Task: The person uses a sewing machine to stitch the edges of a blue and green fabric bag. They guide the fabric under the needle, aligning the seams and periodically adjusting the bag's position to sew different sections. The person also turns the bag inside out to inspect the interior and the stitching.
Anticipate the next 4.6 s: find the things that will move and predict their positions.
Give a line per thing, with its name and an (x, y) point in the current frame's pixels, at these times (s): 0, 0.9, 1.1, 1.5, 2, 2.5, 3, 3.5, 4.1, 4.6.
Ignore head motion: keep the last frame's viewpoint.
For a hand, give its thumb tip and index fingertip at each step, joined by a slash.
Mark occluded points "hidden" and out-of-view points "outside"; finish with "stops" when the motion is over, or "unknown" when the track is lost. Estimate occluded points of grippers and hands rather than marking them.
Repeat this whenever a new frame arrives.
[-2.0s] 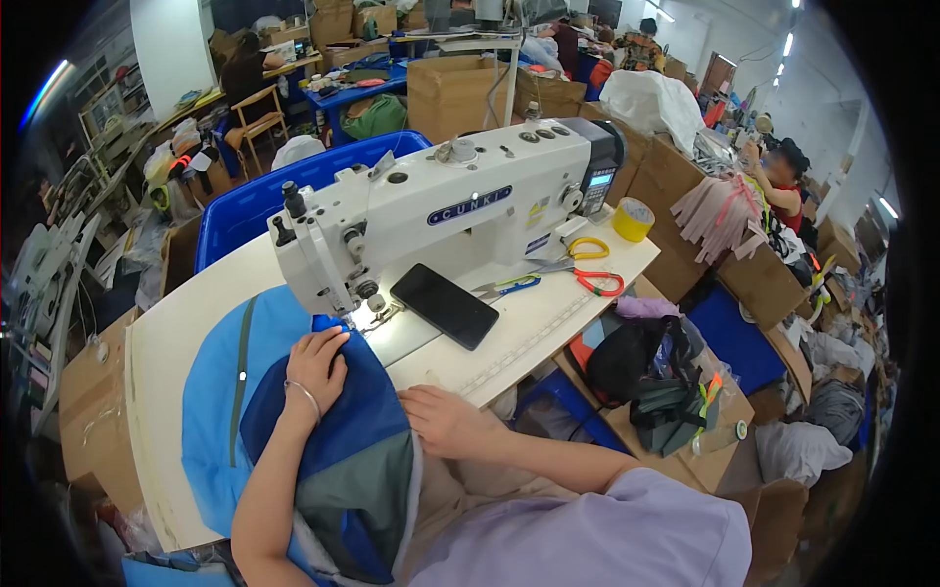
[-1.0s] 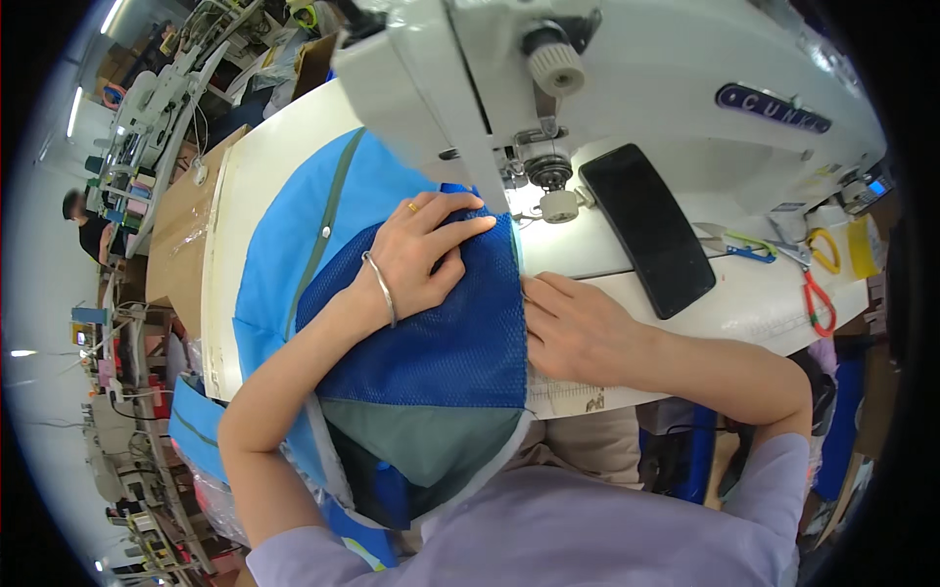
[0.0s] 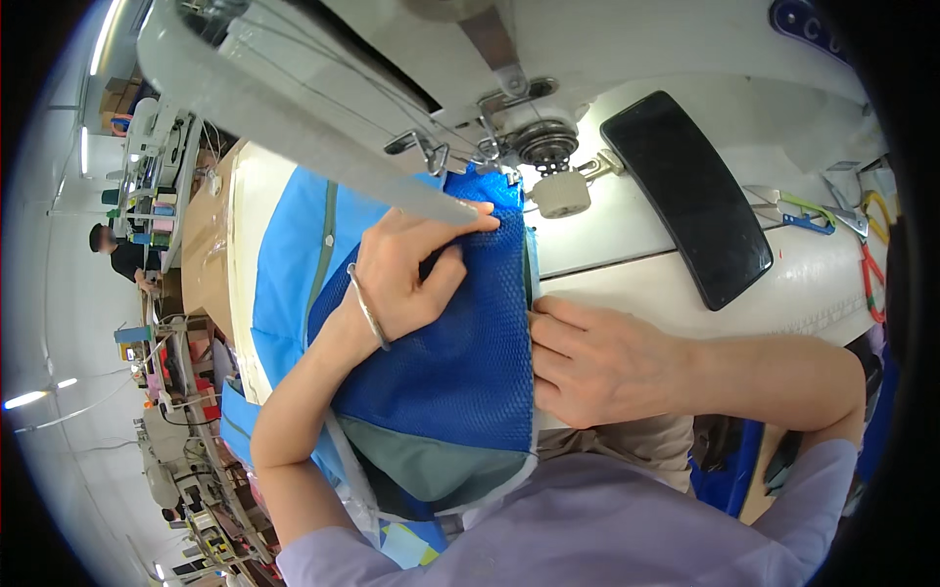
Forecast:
blue and green fabric bag: (404, 349) (406, 348) (404, 345) (386, 339) (382, 336) (387, 341) (396, 331) (400, 333) (396, 332) (396, 319)
left hand: (446, 251)/(488, 223) (484, 231)/(491, 213) (483, 233)/(492, 211) (479, 260)/(483, 235) (491, 277)/(491, 239) (471, 264)/(484, 256) (486, 228)/(488, 220) (497, 218)/(490, 207) (495, 249)/(510, 220) (500, 228)/(511, 204)
right hand: (544, 382)/(547, 365) (548, 386)/(556, 368) (551, 384)/(555, 368) (513, 270)/(503, 238) (501, 269)/(516, 267) (509, 289)/(513, 267) (521, 369)/(491, 332) (529, 375)/(500, 331) (549, 361)/(519, 334) (552, 334)/(525, 311)

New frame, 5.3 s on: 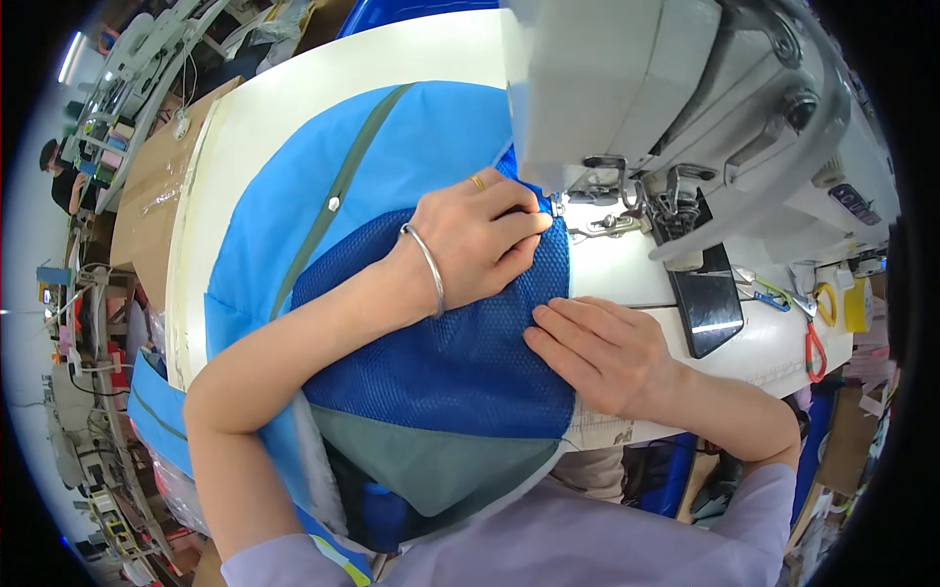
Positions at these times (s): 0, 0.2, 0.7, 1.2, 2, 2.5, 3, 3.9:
blue and green fabric bag: (389, 316) (393, 312) (397, 316) (401, 322) (407, 332) (409, 335) (422, 388) (431, 374)
left hand: (528, 239)/(536, 226) (521, 232)/(533, 218) (520, 229)/(535, 211) (518, 221)/(535, 205) (492, 214)/(509, 194) (505, 385)/(540, 339) (455, 385)/(489, 366) (453, 386)/(472, 379)
right hand: (554, 356)/(539, 331) (557, 349)/(544, 324) (557, 348)/(543, 319) (662, 193)/(659, 183) (573, 260)/(611, 263) (571, 456)/(588, 458) (569, 425)/(577, 412) (519, 492)/(521, 475)

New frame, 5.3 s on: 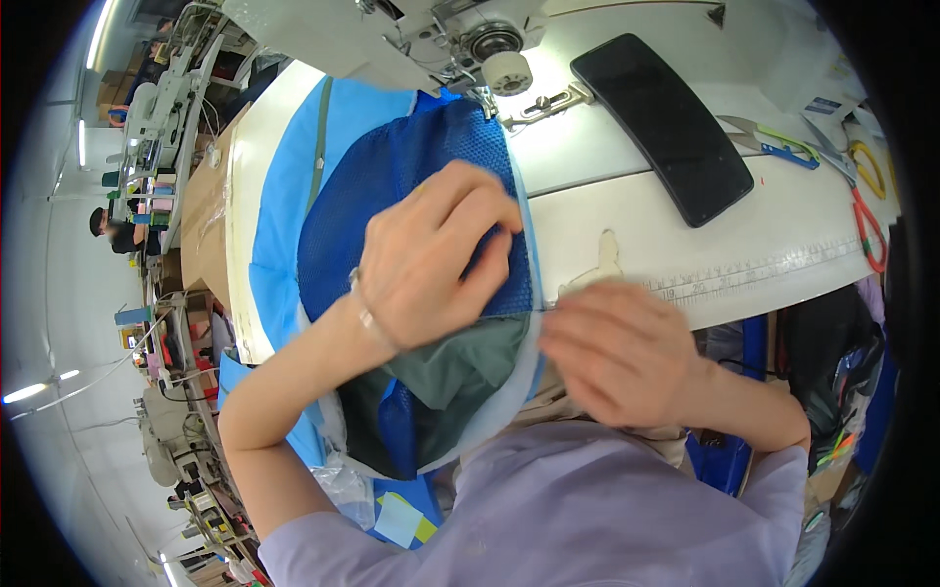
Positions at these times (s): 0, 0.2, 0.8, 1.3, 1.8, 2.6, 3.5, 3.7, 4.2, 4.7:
blue and green fabric bag: (397, 271) (396, 268) (388, 271) (389, 256) (383, 251) (374, 218) (373, 220) (372, 226) (378, 233) (376, 234)
left hand: (499, 246)/(505, 225) (505, 331)/(487, 303) (481, 330)/(470, 327) (487, 258)/(510, 217) (499, 268)/(527, 224) (474, 181)/(498, 152) (474, 282)/(489, 194) (389, 231)/(434, 182) (465, 212)/(457, 168) (479, 232)/(485, 207)
right hand: (565, 367)/(553, 336) (573, 328)/(555, 293) (547, 299)/(524, 270) (564, 304)/(558, 283) (581, 310)/(556, 281) (556, 238)/(531, 204) (549, 265)/(522, 236) (549, 272)/(523, 249) (545, 293)/(541, 273) (546, 245)/(539, 220)

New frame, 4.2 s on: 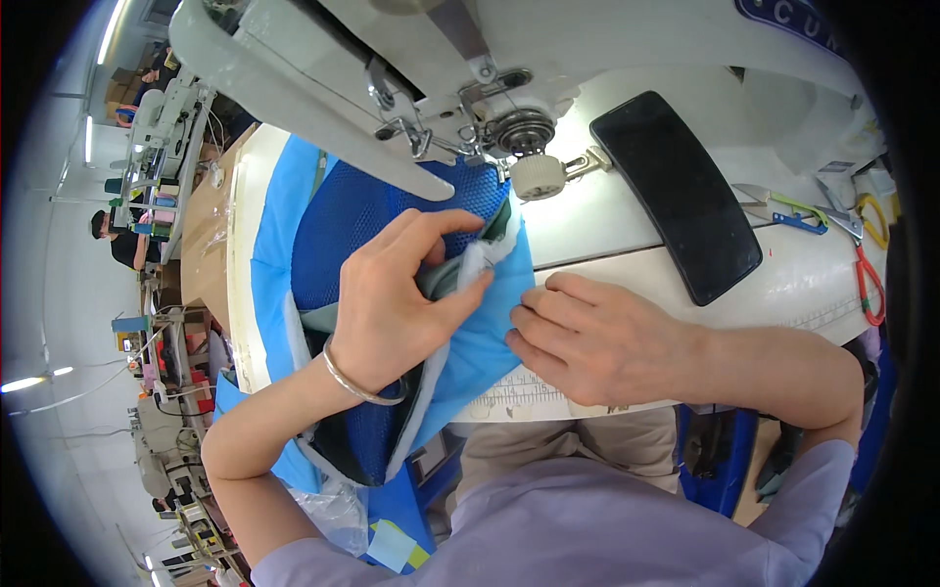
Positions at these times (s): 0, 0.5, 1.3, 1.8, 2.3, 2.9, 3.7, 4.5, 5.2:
blue and green fabric bag: (385, 293) (383, 295) (370, 281) (371, 257) (350, 262) (293, 356) (390, 315) (389, 315) (389, 300)
left hand: (473, 277)/(466, 231) (485, 295)/(493, 269) (476, 283)/(504, 252) (486, 252)/(510, 220) (325, 332)/(327, 280) (324, 491)/(314, 496) (406, 262)/(416, 204) (472, 259)/(477, 229) (520, 294)/(527, 237)
right hand: (547, 355)/(544, 336) (552, 312)/(546, 288) (548, 303)/(551, 285) (563, 275)/(547, 245) (547, 301)/(515, 280) (470, 367)/(477, 362) (535, 423)/(514, 408) (533, 376)/(512, 348) (532, 383)/(525, 354)

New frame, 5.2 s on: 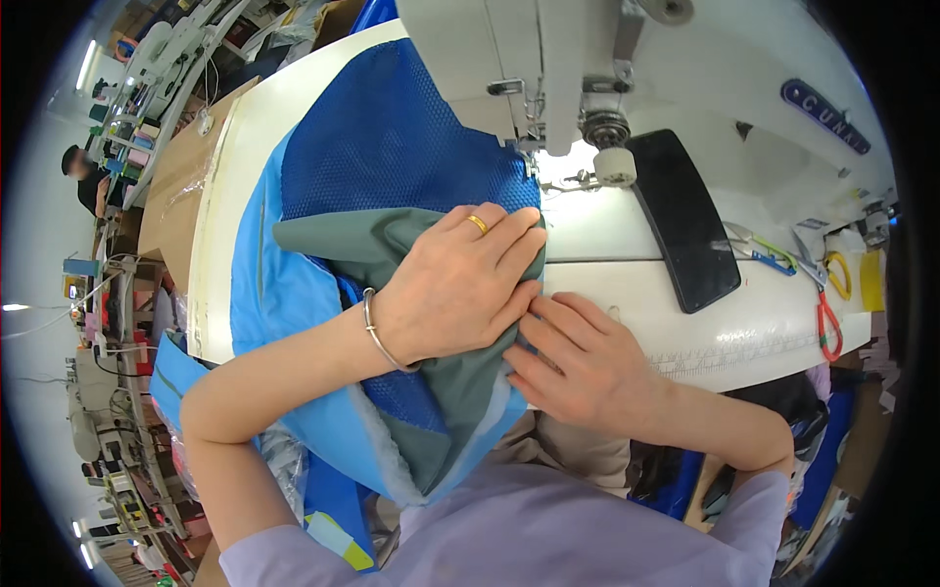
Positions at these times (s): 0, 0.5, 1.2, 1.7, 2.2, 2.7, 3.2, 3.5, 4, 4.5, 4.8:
blue and green fabric bag: (389, 271) (381, 262) (380, 267) (374, 266) (366, 276) (368, 286) (392, 321) (364, 264) (376, 299) (405, 287) (392, 290)
left hand: (521, 286)/(541, 233) (517, 249)/(539, 203) (511, 219)/(533, 186) (507, 224)/(532, 184) (491, 224)/(525, 194) (242, 305)/(243, 307) (281, 344)/(315, 325) (223, 349)/(227, 324) (416, 124)/(395, 109) (457, 201)/(480, 171) (449, 320)/(487, 293)
right hand: (520, 376)/(519, 345) (524, 359)/(517, 318) (529, 350)/(516, 301) (527, 350)/(518, 301) (533, 328)/(525, 287) (462, 412)/(476, 378) (454, 553)/(452, 544) (500, 446)/(511, 406) (408, 479)/(397, 441) (447, 454)/(443, 441) (443, 474)/(449, 477)

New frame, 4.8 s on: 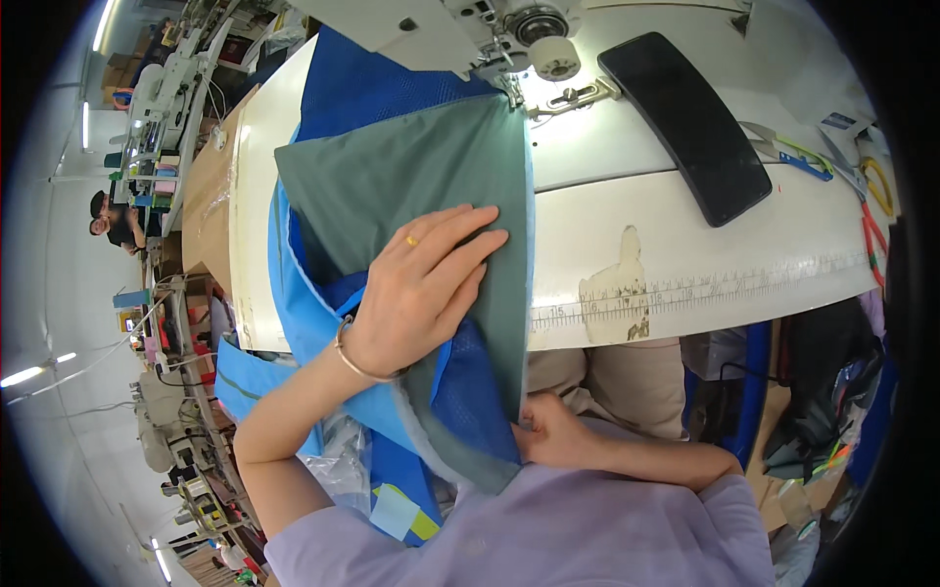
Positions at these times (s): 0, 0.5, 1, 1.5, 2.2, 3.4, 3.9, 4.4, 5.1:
blue and green fabric bag: (408, 249) (413, 237) (406, 227) (416, 225) (389, 264) (407, 257) (414, 273) (417, 274) (410, 266)
left hand: (466, 269)/(497, 235) (501, 256)/(538, 219) (506, 216)/(537, 183) (431, 179)/(461, 151) (437, 387)/(455, 377) (502, 312)/(516, 272) (495, 173)/(538, 178) (499, 352)/(520, 351) (487, 290)/(529, 228)
right hand: (487, 431)/(494, 434) (519, 446)/(526, 447) (534, 432)/(523, 414) (579, 364)/(566, 359) (462, 478)/(462, 469) (521, 452)/(502, 434) (494, 506)/(484, 485) (509, 519)/(504, 502) (536, 463)/(509, 447)

